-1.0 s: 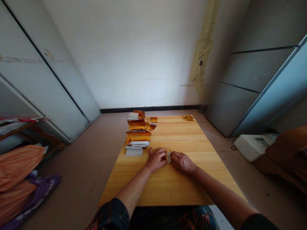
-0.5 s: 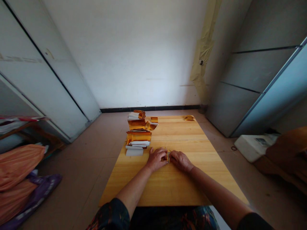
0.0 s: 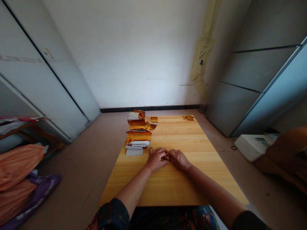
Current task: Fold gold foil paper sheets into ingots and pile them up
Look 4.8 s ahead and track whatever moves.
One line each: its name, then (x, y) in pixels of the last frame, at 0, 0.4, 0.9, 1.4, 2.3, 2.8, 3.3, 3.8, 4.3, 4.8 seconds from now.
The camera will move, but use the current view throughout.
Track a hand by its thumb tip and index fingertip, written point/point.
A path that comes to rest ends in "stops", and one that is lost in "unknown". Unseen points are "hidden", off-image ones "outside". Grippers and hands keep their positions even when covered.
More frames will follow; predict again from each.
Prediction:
left hand: (168, 162)/(167, 160) (168, 161)/(167, 160) (168, 161)/(169, 161) (168, 161)/(169, 161) (167, 161)/(169, 161) (167, 160)/(168, 160) (165, 160)/(169, 160) (169, 159)/(168, 155) (167, 157)/(169, 155) (169, 155)/(168, 158)
right hand: (168, 156)/(167, 157) (168, 157)/(167, 157) (170, 156)/(171, 156) (175, 154)/(173, 155) (173, 158)/(173, 155) (170, 161)/(170, 157) (169, 162)/(170, 163) (170, 161)/(171, 163) (175, 158)/(174, 158) (175, 156)/(175, 158)

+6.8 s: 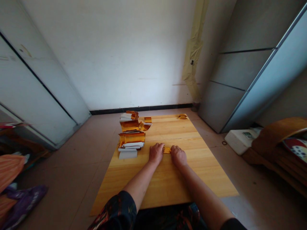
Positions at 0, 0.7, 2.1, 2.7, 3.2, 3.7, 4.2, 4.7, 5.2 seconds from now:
left hand: (162, 148)/(164, 145) (163, 149)/(165, 151) (157, 154)/(162, 155) (157, 154)/(162, 156) (158, 154)/(162, 156) (158, 155)/(162, 156) (161, 153)/(163, 150) (162, 151)/(165, 148) (163, 152)/(165, 148)
right hand: (173, 150)/(173, 151) (171, 151)/(170, 152) (169, 150)/(168, 151) (166, 152)/(168, 150) (172, 152)/(170, 151) (176, 151)/(174, 151) (171, 152)/(168, 152) stops

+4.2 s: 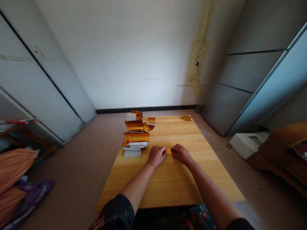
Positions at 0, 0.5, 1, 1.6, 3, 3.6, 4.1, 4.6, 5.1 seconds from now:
gold foil paper sheet: (168, 151) (169, 151) (169, 150) (169, 152) (166, 148) (166, 148) (166, 148) (168, 146) (167, 143)
left hand: (165, 154)/(167, 151) (166, 152)/(168, 148) (167, 153)/(169, 149) (166, 151)/(168, 152) (167, 151)/(167, 148) (168, 151)/(167, 148) (167, 150)/(167, 147) (165, 146)/(164, 142) (168, 146)/(164, 138)
right hand: (175, 153)/(171, 153) (173, 152)/(171, 153) (172, 152)/(172, 154) (172, 152)/(172, 154) (170, 149)/(169, 151) (171, 148)/(169, 151) (170, 148)/(169, 150) (174, 148)/(174, 147) (174, 146)/(174, 146)

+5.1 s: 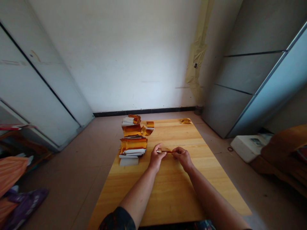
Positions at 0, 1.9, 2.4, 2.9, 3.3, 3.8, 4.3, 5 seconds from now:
gold foil paper sheet: (166, 151) (188, 124) stops
gold foil paper sheet with white back: hidden hidden hidden hidden hidden (135, 151) (135, 151) (160, 144)
left hand: (167, 152)/(162, 144) (160, 168)/(162, 162) (160, 169)/(162, 163) (160, 168)/(162, 163) (158, 165)/(159, 163) (156, 161)/(157, 161) (156, 162)/(157, 162) (157, 164)/(157, 152)
right hand: (173, 152)/(173, 152) (192, 128)/(192, 128) (191, 127)/(191, 129) (188, 129)/(189, 129) (167, 139)/(163, 138) (145, 150)/(145, 152) (146, 151)/(144, 152) (164, 152)/(167, 151)

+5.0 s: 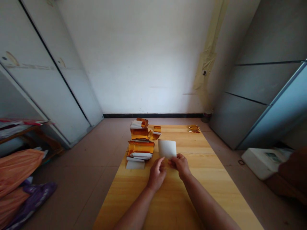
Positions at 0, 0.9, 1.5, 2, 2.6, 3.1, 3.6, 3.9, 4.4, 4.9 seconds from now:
gold foil paper sheet with white back: (167, 149) (174, 161) (175, 171) (174, 175) (169, 178) (171, 173) (171, 172) (172, 170) (171, 166) (169, 165)
left hand: (163, 170)/(164, 158) (162, 163)/(166, 157) (163, 157)/(164, 157) (166, 166)/(166, 159) (163, 169)/(167, 162) (172, 190)/(173, 177) (172, 186)/(172, 180) (171, 179)/(171, 180) (165, 171)/(166, 159) (166, 167)/(167, 160)
right hand: (171, 158)/(175, 158) (171, 169)/(172, 171) (170, 180)/(166, 187) (164, 186)/(157, 197) (171, 182)/(171, 170) (173, 177)/(171, 167) (175, 178)/(173, 167) (178, 193)/(173, 176) (176, 165)/(175, 168) (175, 159)/(175, 161)

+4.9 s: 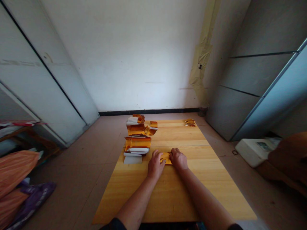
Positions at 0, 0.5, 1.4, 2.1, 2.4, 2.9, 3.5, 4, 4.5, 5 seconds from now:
left hand: (163, 160)/(163, 154) (164, 160)/(164, 160) (163, 162)/(165, 161) (165, 163)/(167, 160) stops
right hand: (172, 153)/(172, 154) (173, 153)/(172, 155) (173, 158)/(171, 151) (173, 158)/(172, 153) (173, 158)/(172, 156) (177, 158)/(176, 151) (173, 164)/(175, 152) (184, 164)/(180, 151) (176, 164)/(175, 154) (182, 165)/(177, 154)

